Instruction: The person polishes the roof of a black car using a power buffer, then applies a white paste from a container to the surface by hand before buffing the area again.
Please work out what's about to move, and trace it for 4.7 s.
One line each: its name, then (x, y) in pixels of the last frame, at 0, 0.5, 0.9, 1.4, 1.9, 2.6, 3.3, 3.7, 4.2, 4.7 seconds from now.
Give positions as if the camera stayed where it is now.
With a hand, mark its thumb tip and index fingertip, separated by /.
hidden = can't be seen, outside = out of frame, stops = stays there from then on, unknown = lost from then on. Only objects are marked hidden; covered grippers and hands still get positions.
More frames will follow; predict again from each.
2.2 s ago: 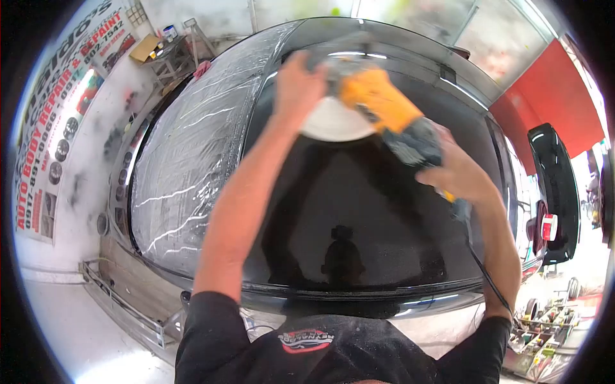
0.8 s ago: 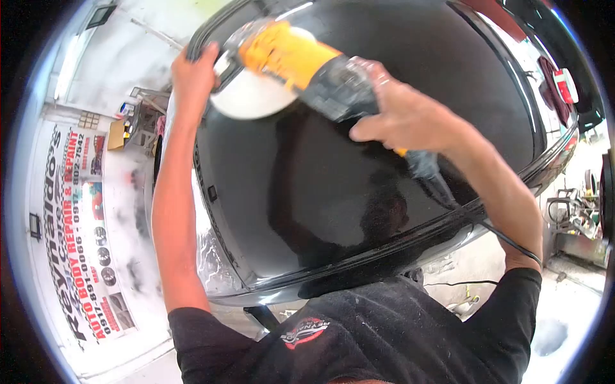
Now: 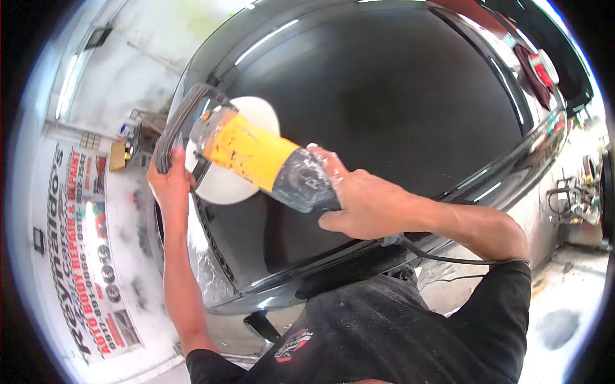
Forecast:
yellow power buffer with white pad: (250, 154) (320, 100) (207, 188) (267, 93) (465, 51) (288, 231) (462, 210) (490, 117) (280, 144) (227, 219)
left hand: (179, 144)/(180, 150) (242, 69)/(236, 75) (153, 191)/(156, 199) (195, 75)/(194, 82) outside (200, 221)/(201, 224) (387, 173)/(367, 149) (415, 72)/(400, 64) (210, 146)/(202, 146) (179, 232)/(176, 231)
right hand: (333, 213)/(325, 147) (386, 179)/(392, 116) (277, 226)/(264, 168) (326, 154)/(333, 100) (487, 130)/(498, 91) (371, 290)/(369, 216) (499, 279)/(517, 215) (548, 193)/(545, 135) (391, 177)/(359, 97) (303, 233)/(273, 154)

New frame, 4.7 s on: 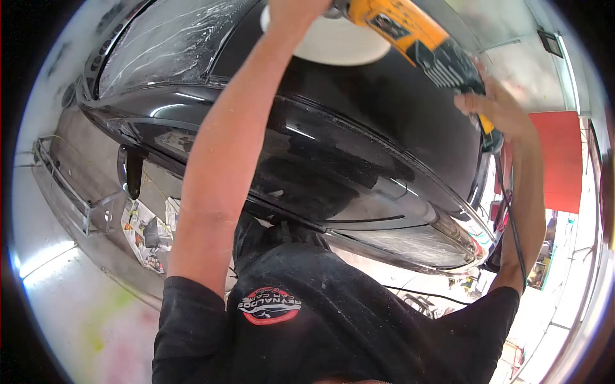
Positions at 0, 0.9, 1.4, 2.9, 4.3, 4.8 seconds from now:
yellow power buffer with white pad: (396, 23) (511, 188) (479, 52) outside hidden (493, 62)
left hand: outside (511, 143)/(507, 133) (448, 5)/(436, 1) outside unknown
right hand: (456, 98)/(461, 59) (509, 248)/(519, 225) (513, 115)/(516, 89) (462, 19)/(466, 8) unknown

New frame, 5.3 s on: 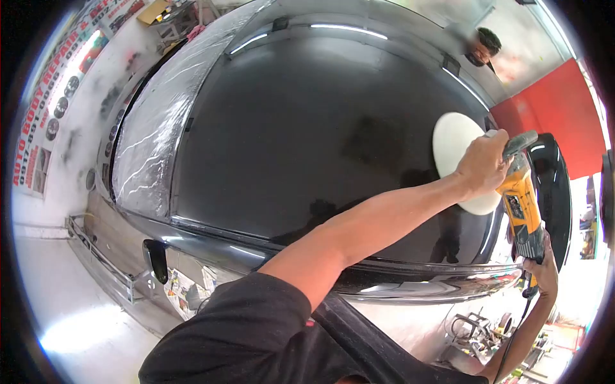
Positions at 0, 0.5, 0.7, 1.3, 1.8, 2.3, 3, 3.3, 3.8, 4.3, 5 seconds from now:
yellow power buffer with white pad: (517, 195) (323, 48) (243, 51) (480, 138) (507, 144) (292, 18) (462, 105) (524, 209) (448, 136) (211, 105) (226, 228)
left hand: (511, 158)/(501, 148) (255, 41)/(248, 37) (188, 58)/(186, 58) (450, 98)/(437, 84) (492, 98)/(484, 92) (244, 15)/(242, 9) (419, 65)/(411, 58) (524, 176)/(516, 166) (392, 94)/(376, 85) (162, 111)/(161, 106) (161, 252)/(157, 244)
right hand: (523, 262)/(541, 226) (424, 99)/(415, 43) (311, 68)/(314, 26) (517, 211)/(519, 165) (527, 210)/(535, 178) (351, 32)/(357, 3) (504, 167)/(504, 125) (528, 271)/(541, 240) (505, 215)/(510, 152) (295, 128)/(294, 60) (364, 298)/(346, 187)

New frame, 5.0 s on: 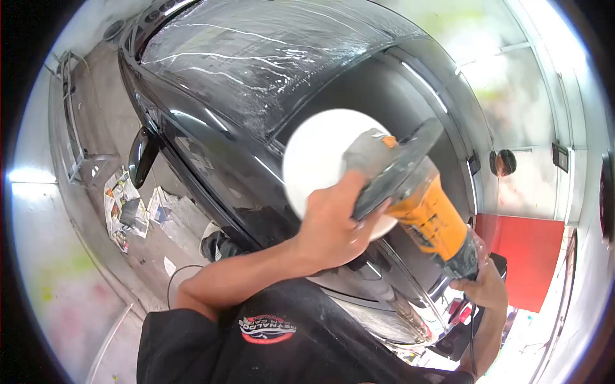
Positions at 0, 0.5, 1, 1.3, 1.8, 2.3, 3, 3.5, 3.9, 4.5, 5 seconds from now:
yellow power buffer with white pad: (425, 213) (444, 88) (440, 74) (426, 120) (438, 90) (448, 62) (399, 134) (442, 267) (413, 265) (435, 285) (449, 296)
left hand: (384, 200)/(370, 185) (416, 48)/(409, 42) (418, 35)/(412, 32) (390, 92)/(381, 79) (411, 58)/(402, 50) (434, 34)/(429, 30) (351, 99)/(334, 97) (419, 258)/(410, 245) (375, 258)/(363, 246) (414, 279)/(405, 265) (440, 274)/(440, 258)
right hand: (449, 288)/(470, 228) (477, 157)/(485, 126) (472, 131)/(482, 110) (458, 206)/(471, 153) (470, 163)/(480, 128) (469, 106)/(477, 97) (436, 228)/(454, 164) (444, 328)/(471, 280) (428, 323)/(456, 267) (438, 340)/(464, 294) (441, 355)/(470, 317)

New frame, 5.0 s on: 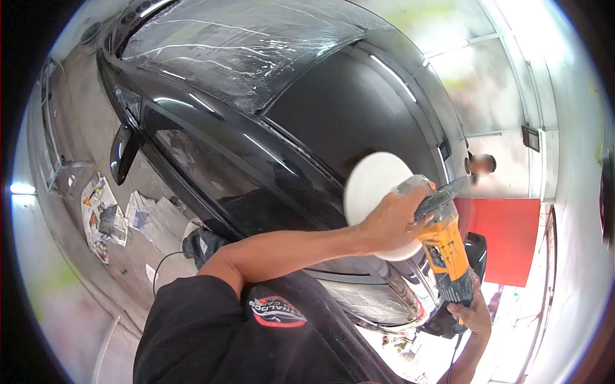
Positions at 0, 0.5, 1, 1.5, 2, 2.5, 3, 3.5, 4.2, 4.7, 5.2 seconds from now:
yellow power buffer with white pad: (442, 245) (379, 133) (412, 64) (411, 53) (427, 133) (463, 226) (450, 159) (420, 84) (415, 82) (416, 78) (475, 245)
left hand: (431, 216)/(428, 203) (323, 97)/(311, 96) (387, 30)/(384, 27) (396, 25)/(392, 20) (406, 87)/(400, 77) (462, 194)/(458, 187) (431, 116)/(427, 110) (390, 44)/(386, 40) (381, 40)/(374, 37) (375, 39)/(365, 35) (474, 217)/(475, 203)
right hand: (446, 309)/(464, 270) (426, 228)/(444, 168) (441, 113)/(447, 96) (429, 91)/(437, 85) (431, 201)/(447, 166) (459, 278)/(470, 256) (465, 216)/(476, 191) (453, 135)/(463, 114) (451, 139)/(460, 110) (457, 148)/(458, 104) (465, 304)/(482, 266)

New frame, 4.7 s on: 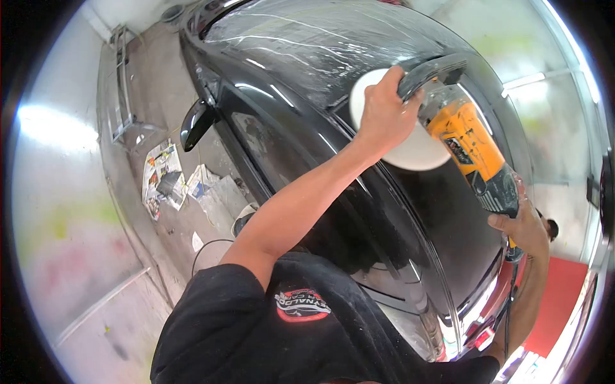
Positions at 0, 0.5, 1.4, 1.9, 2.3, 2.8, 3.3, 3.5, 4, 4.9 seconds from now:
yellow power buffer with white pad: (463, 139) (478, 323) (470, 200) (422, 164) (441, 129) (488, 198) (473, 323) (472, 324) (427, 239) (431, 354)
left hand: (422, 92)/(412, 86) (483, 298)/(491, 284) (449, 147)/(442, 138) (383, 120)/(375, 105) (409, 82)/(399, 76) (479, 143)/(477, 130) (493, 299)/(498, 293) (494, 298)/(498, 291) (419, 174)/(416, 156) (463, 342)/(478, 330)
right hand: (490, 223)/(509, 171) (446, 373)/(482, 342) (471, 276)/(496, 243) (447, 259)/(475, 198) (457, 220)/(480, 172) (471, 266)/(497, 238) (436, 353)/(455, 346) (436, 353)/(453, 347) (395, 305)/(436, 277) (387, 364)/(409, 361)

